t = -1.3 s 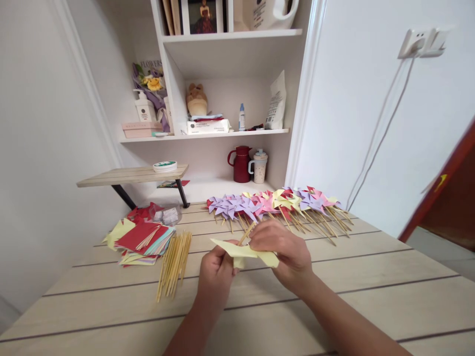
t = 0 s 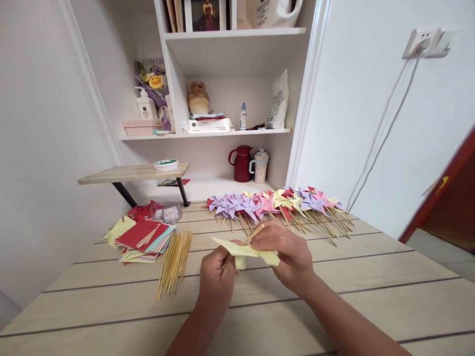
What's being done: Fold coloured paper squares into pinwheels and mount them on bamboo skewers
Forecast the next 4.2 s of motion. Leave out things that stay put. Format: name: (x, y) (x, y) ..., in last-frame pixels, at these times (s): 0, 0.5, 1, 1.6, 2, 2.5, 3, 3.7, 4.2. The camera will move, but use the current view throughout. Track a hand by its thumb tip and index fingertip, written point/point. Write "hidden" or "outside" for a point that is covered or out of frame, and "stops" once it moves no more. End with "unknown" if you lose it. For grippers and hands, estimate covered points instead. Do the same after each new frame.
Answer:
left hand: (236, 252)/(243, 251) (234, 253)/(243, 252) (232, 253)/(244, 252) (230, 257)/(244, 267) (230, 260)/(248, 255) (228, 258)/(241, 250) (232, 249)/(241, 250) (237, 252)/(241, 270) (238, 251)/(241, 270)

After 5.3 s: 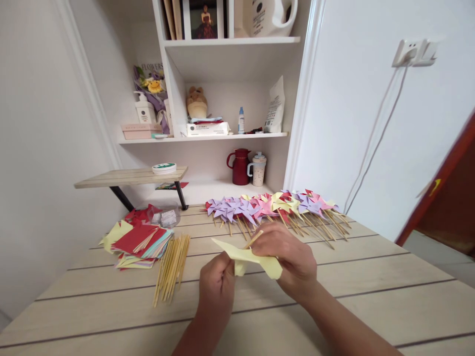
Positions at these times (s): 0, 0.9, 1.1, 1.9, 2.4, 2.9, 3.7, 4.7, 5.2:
yellow paper pinwheel on a bamboo skewer: (243, 255) (243, 254) (242, 257) (241, 258) (242, 262) (243, 256) (217, 227) (219, 231) (228, 223)
left hand: (236, 260)/(239, 277) (224, 262)/(240, 266) (227, 262)/(240, 270) (227, 269)/(241, 262) (224, 267)/(236, 263) (228, 264)/(237, 262) (223, 239)/(226, 240) (225, 243)/(225, 246) (207, 241)/(213, 231)
right hand: (263, 256)/(254, 255) (258, 253)/(253, 257) (258, 255)/(252, 260) (256, 255)/(259, 260) (253, 261)/(256, 249) (253, 253)/(258, 253) (257, 219)/(249, 220) (210, 270)/(220, 273) (225, 257)/(232, 263)

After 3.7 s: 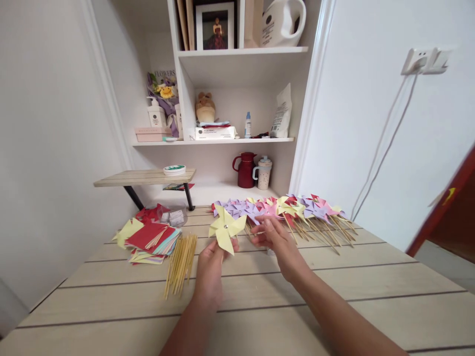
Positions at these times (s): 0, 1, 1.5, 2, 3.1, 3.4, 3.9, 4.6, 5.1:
yellow paper pinwheel on a bamboo skewer: (226, 227) (226, 231) (236, 225) (228, 231) (245, 209) (269, 194) (292, 177) (294, 181) (287, 192)
left hand: (231, 239)/(234, 240) (233, 243)/(232, 246) (216, 240)/(221, 231) (218, 238)/(220, 225) (214, 239)/(216, 231) (231, 247)/(235, 247) (241, 261)/(243, 272) stops
right hand: (265, 221)/(256, 222) (219, 268)/(227, 272) (232, 256)/(238, 262) (230, 269)/(236, 273) (245, 240)/(247, 233) (262, 223)/(270, 225) (289, 208)/(292, 214) (298, 207)/(301, 213) (291, 213)/(295, 219)

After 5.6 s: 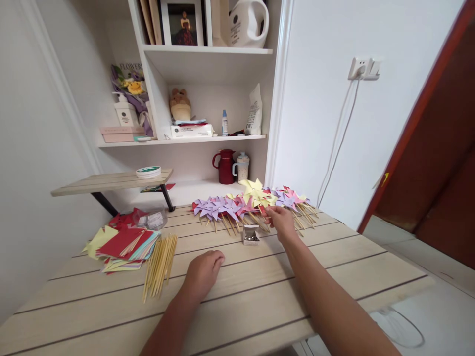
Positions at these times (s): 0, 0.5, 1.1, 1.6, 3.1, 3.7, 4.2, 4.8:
yellow paper pinwheel on a bamboo skewer: (255, 192) (197, 204) (196, 205) hidden (193, 212) stops
left hand: (221, 259)/(225, 263) (221, 259)/(225, 263) (221, 266)/(225, 266) (220, 265)/(225, 267) (160, 232)/(171, 224) (121, 249)/(129, 236) (126, 259)/(139, 237) (109, 269)/(129, 243)
right hand: (264, 208)/(267, 211) (211, 218)/(212, 217) (204, 215)/(203, 213) unknown

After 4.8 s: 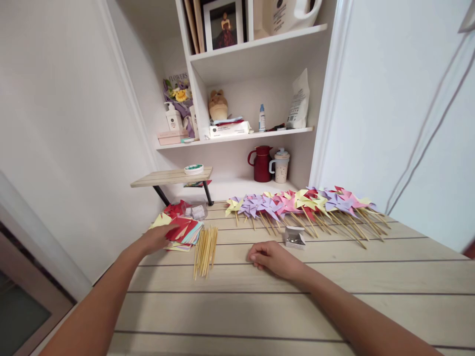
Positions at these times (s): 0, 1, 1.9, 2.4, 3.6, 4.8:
red paper square: (180, 226) (180, 226) (180, 226) (180, 226) (179, 229) (268, 232)
left hand: (167, 246)/(180, 227) (169, 242)/(180, 228) (173, 237)/(177, 237) (169, 228)/(173, 233) (172, 236)/(176, 236) (264, 257)/(274, 255)
right hand: (254, 260)/(254, 266) (253, 260)/(254, 267) (253, 260)/(253, 266) (253, 260)/(253, 267) (254, 261)/(253, 267) (261, 229)/(262, 223)

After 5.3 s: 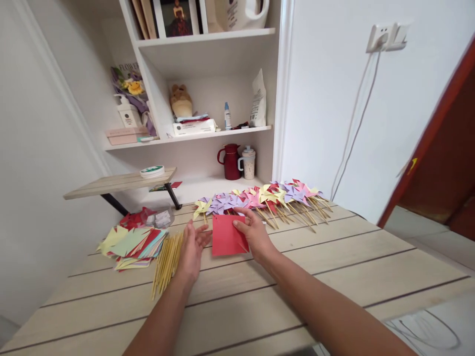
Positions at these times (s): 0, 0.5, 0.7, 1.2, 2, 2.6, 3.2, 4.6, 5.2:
red paper square: (229, 235) (222, 237) (217, 233) (216, 233) (217, 231) (218, 230) (219, 240) (203, 231) (207, 234)
left hand: (190, 223)/(194, 218) (220, 238)/(222, 234) (213, 235)/(215, 231) (214, 235)/(218, 233) (207, 232)/(222, 241) (211, 233)/(224, 247) (215, 235)/(223, 231) (202, 229)/(207, 228) (204, 228)/(211, 226)
right hand: (232, 219)/(234, 210) (226, 228)/(229, 214) (224, 232)/(229, 217) (223, 235)/(222, 230) (225, 230)/(227, 229) (229, 225)/(229, 225) (229, 223)/(232, 227) (222, 253)/(208, 245) (221, 245)/(213, 238)

